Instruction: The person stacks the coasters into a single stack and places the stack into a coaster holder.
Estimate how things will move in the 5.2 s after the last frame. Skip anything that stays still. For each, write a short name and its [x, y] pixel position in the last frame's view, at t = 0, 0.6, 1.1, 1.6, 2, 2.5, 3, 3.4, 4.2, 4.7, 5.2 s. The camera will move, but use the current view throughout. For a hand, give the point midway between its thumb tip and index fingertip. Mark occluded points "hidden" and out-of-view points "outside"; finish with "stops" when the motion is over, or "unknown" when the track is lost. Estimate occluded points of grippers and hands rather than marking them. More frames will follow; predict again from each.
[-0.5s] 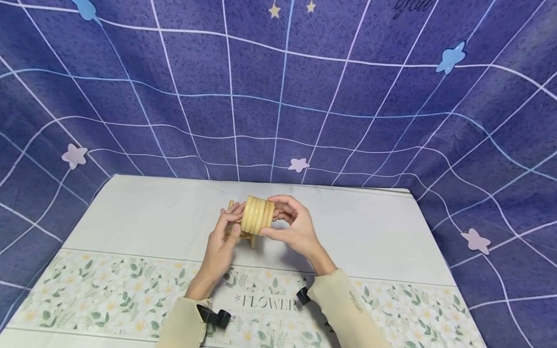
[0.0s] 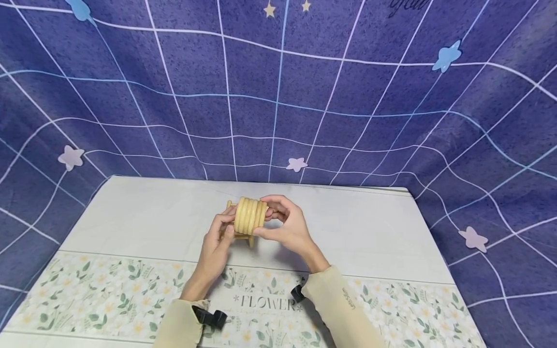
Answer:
stack of round wooden coasters: [251, 217] [243, 215] [238, 216] [236, 215] [235, 214] [234, 214] [234, 214] [235, 214] [238, 216] [240, 219] [240, 220]
left hand: [230, 222] [222, 221] [219, 222] [217, 223] [216, 223] [216, 221] [216, 221] [215, 222] [217, 222] [220, 223] [220, 214]
right hand: [253, 215] [244, 213] [239, 214] [236, 214] [234, 213] [234, 211] [234, 212] [235, 213] [237, 215] [238, 217] [238, 220]

